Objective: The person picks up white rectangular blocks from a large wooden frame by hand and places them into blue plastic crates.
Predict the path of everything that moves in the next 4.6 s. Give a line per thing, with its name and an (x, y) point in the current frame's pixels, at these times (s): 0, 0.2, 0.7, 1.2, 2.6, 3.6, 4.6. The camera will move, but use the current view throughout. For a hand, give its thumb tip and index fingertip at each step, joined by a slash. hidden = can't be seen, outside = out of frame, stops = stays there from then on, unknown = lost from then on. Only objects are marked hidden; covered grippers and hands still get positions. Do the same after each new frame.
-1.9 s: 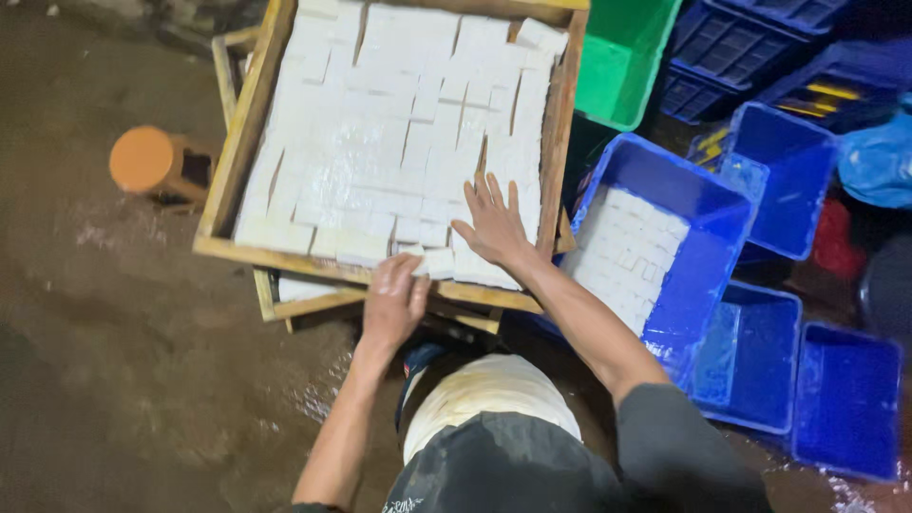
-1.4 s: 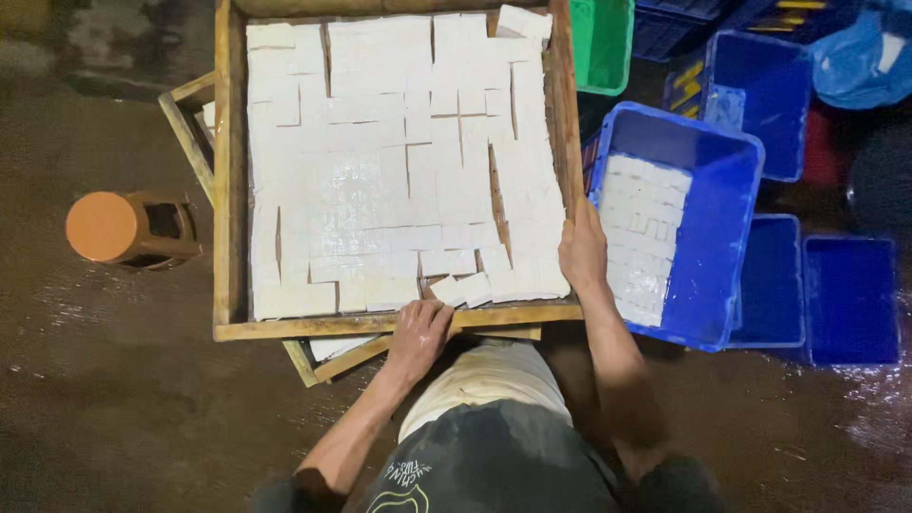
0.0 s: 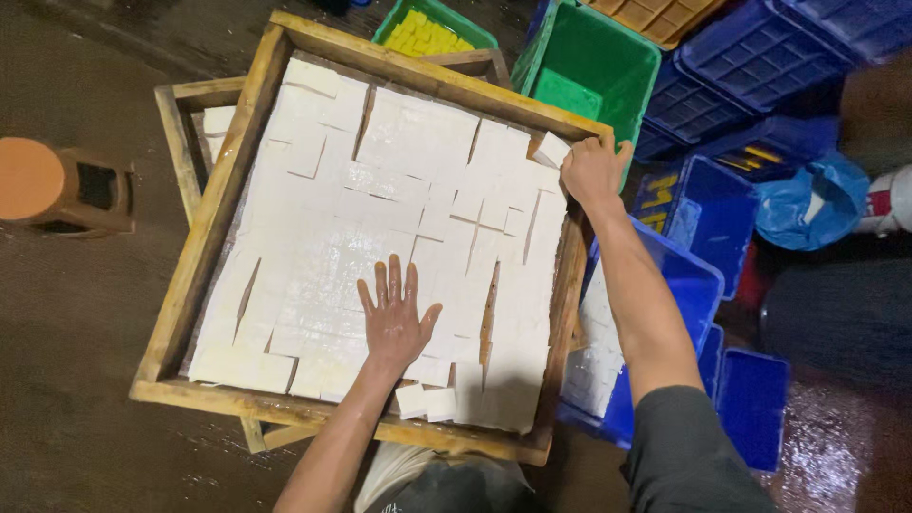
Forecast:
handful of white tofu blocks: (553, 150) (552, 144) (547, 146) (552, 145) (559, 160) (424, 304) (510, 399)
handful of white tofu blocks: hidden hidden hidden hidden hidden (541, 212) (652, 256)
left hand: (438, 306)/(410, 265) (439, 305)/(410, 264) (439, 309)/(409, 265) (442, 311)/(413, 264) (486, 271)/(473, 236) (405, 293)/(427, 279) (476, 385)/(498, 362)
right hand: (570, 153)/(575, 154) (564, 155)/(577, 157) (564, 153)/(572, 137) (570, 168)/(577, 141) (553, 163)/(562, 142) (549, 210)/(550, 194) (676, 267)/(658, 241)

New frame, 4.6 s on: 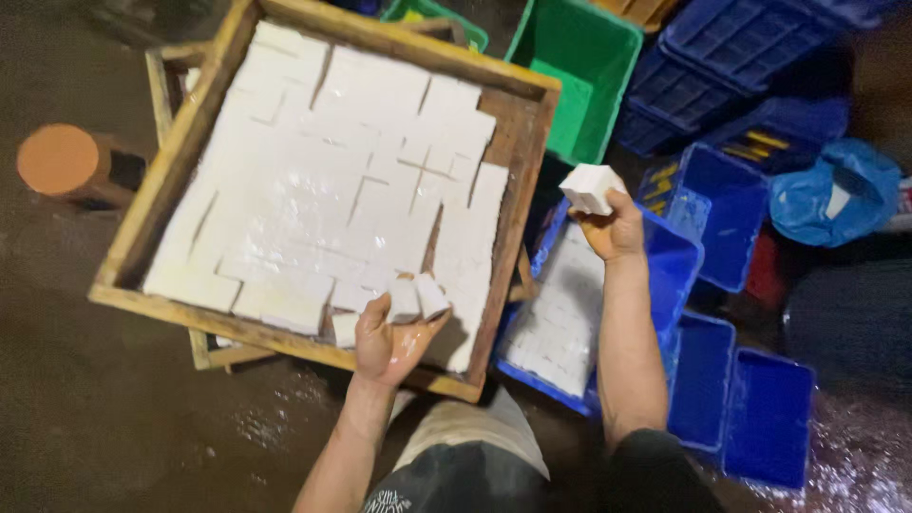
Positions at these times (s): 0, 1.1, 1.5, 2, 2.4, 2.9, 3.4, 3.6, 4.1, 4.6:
handful of white tofu blocks: (415, 298) (615, 350) (563, 333) (576, 330) (543, 345) (520, 334) (522, 331) (520, 330) (538, 345) (538, 345)
handful of white tofu blocks: (591, 188) (607, 347) (562, 339) (571, 343) (548, 354) hidden hidden hidden hidden hidden
left hand: (390, 291)/(416, 274) (577, 326)/(573, 328) (540, 426)/(537, 417) (506, 319)/(498, 317) (506, 333)/(495, 322) (537, 423)/(546, 395) (507, 432)/(505, 405) (507, 434)/(505, 407) (418, 347)/(405, 326) (408, 307)/(394, 288)
right hand: (613, 196)/(598, 175) (619, 342)/(588, 327) (543, 313)/(534, 326) (572, 314)/(554, 321) (527, 341)/(527, 342) (515, 330)/(509, 318) (538, 333)/(531, 314) (527, 337)/(521, 316) (571, 222)/(567, 217) (517, 178)/(519, 156)

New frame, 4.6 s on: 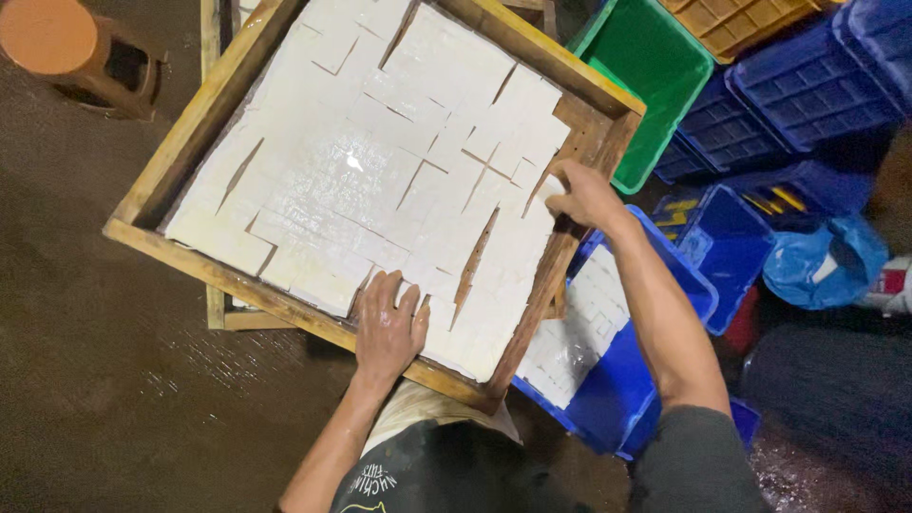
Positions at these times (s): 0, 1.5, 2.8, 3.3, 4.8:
handful of white tofu blocks: (553, 192) (441, 255) (616, 365) (603, 373) hidden
left hand: (424, 310)/(414, 289) (426, 246)/(438, 229) (572, 331)/(582, 324) (588, 356)/(597, 361) (364, 323)/(354, 304)
right hand: (552, 201)/(558, 178) (531, 247)/(529, 229) (651, 389)/(629, 345) (614, 362)/(582, 352) (546, 290)/(545, 279)

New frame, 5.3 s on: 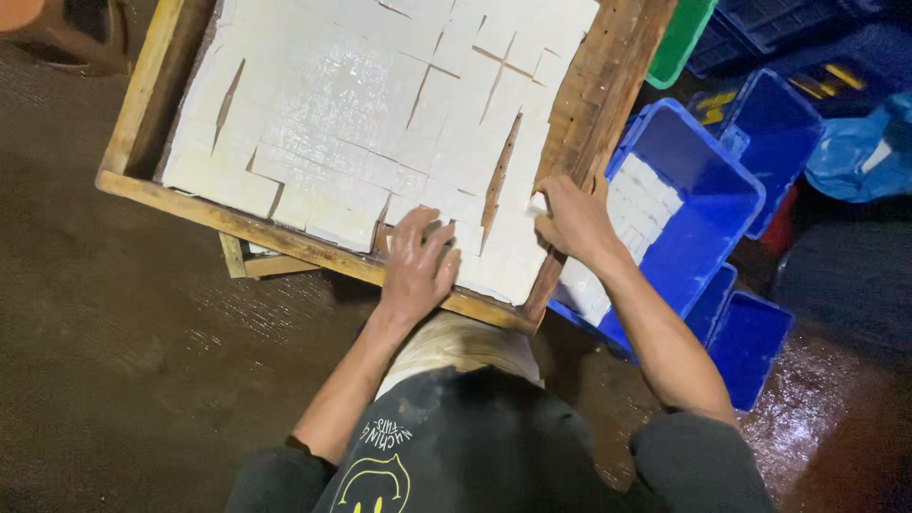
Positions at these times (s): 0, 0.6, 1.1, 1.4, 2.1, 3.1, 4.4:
handful of white tofu blocks: (540, 204) (524, 235) (535, 227) (496, 242) (491, 243) (614, 302) hidden
handful of white tofu blocks: hidden hidden hidden hidden (580, 245) (624, 289) (599, 296)
left hand: (455, 252)/(449, 228) (463, 242)/(459, 217) (517, 231)/(510, 200) (494, 211)/(519, 212) (497, 240)/(501, 221) (608, 313)/(601, 303) (648, 327)/(651, 320)
right hand: (539, 218)/(540, 193) (527, 242)/(533, 221) (537, 247)/(537, 205) (537, 223)/(543, 207) (574, 255)/(572, 226) (625, 272)/(606, 273) (602, 281)/(597, 277)

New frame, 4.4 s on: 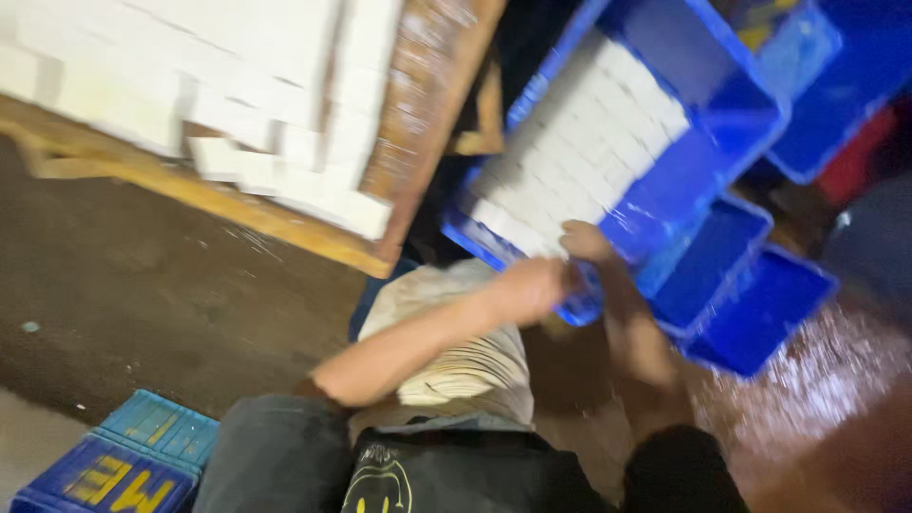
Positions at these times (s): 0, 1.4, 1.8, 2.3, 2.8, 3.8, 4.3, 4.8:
handful of white tofu blocks: hidden outside outside outside (289, 36) (182, 117) (436, 216) (540, 223)
left hand: (557, 291)/(566, 283) (384, 265)/(413, 238) (358, 233)/(377, 203) outside outside/(313, 0) (129, 74)/(172, 63) (404, 146)/(436, 141) (517, 197)/(551, 212)
right hand: (563, 228)/(562, 223) outside outside outside outside (404, 14)/outside (418, 255)/(415, 189) (564, 189)/(526, 192)

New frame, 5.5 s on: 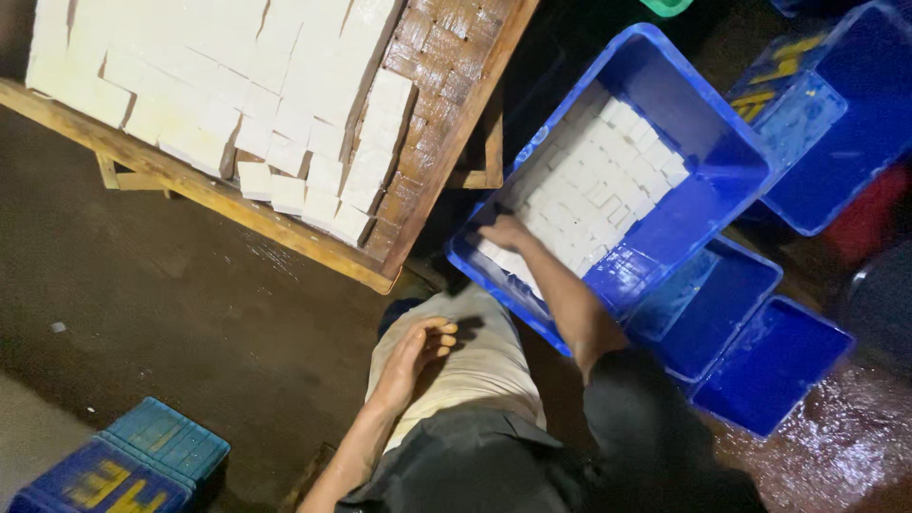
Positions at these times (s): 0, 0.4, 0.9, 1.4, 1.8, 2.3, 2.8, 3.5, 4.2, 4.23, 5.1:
handful of white tofu blocks: (499, 249) (467, 247) hidden hidden hidden hidden hidden hidden hidden hidden hidden
handful of white tofu blocks: (388, 107) (388, 107) (388, 90) (388, 143) (383, 163) (369, 158) (290, 128) (224, 112) (379, 212) (394, 219) (521, 253)
handful of white tofu blocks: hidden hidden (316, 207) (316, 207) (316, 207) (316, 207) (312, 195) (330, 200) (414, 244) (422, 254) (585, 259)
left hand: (420, 329)/(444, 323) (302, 273)/(304, 265) (249, 165)/(245, 145) (274, 134)/(278, 117) (285, 137)/(290, 121) (331, 145)/(337, 120) (266, 99)/(304, 103) (183, 103)/(236, 88) (375, 210)/(391, 186) (394, 220)/(408, 193) (535, 232)/(532, 225)
right hand: (473, 227)/(493, 220) (524, 127)/(523, 127) (383, 106)/(398, 75) (377, 155)/(403, 116) (380, 172)/(391, 127) (354, 163)/(375, 136) (349, 184)/(366, 150) (348, 217)/(364, 182) (463, 255)/(445, 219) (463, 270)/(452, 225) (605, 239)/(572, 238)

